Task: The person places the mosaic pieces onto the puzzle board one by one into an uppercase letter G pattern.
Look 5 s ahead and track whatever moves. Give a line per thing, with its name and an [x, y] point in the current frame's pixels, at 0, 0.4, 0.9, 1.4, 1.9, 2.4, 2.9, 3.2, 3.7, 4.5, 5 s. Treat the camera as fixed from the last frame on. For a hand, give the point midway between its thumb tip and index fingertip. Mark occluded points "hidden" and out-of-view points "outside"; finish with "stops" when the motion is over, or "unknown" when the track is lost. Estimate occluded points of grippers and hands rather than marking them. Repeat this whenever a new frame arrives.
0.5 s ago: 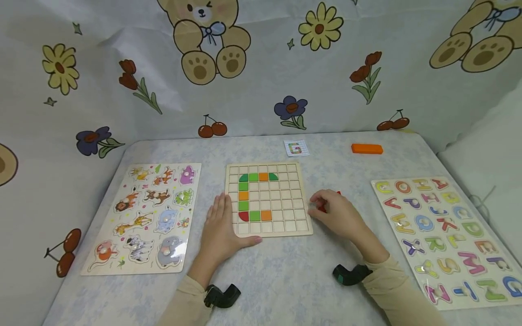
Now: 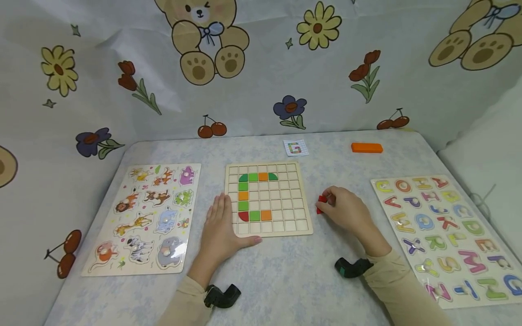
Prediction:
red quarter-circle mosaic piece: [322, 198] [323, 199] [302, 196] [277, 211] stops
green square mosaic piece: hidden hidden hidden [348, 212] [348, 212] [349, 212] [351, 212] [347, 208] [309, 199] [275, 204] [276, 204]
right hand: [325, 203] [324, 204] [303, 200] [279, 216] [279, 219] [315, 214] [351, 214] [349, 211] [310, 202] [277, 206] [309, 197]

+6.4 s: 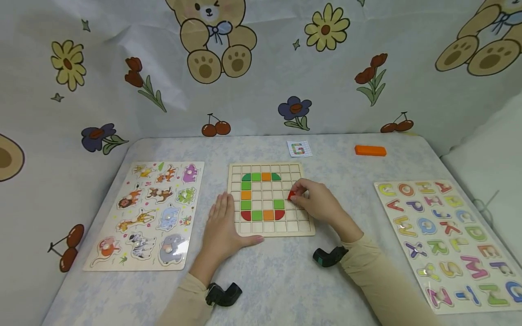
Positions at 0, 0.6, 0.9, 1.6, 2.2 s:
red quarter-circle mosaic piece: [291, 195] [277, 194] stops
right hand: [296, 197] [279, 196] [280, 196] [316, 206] [328, 213]

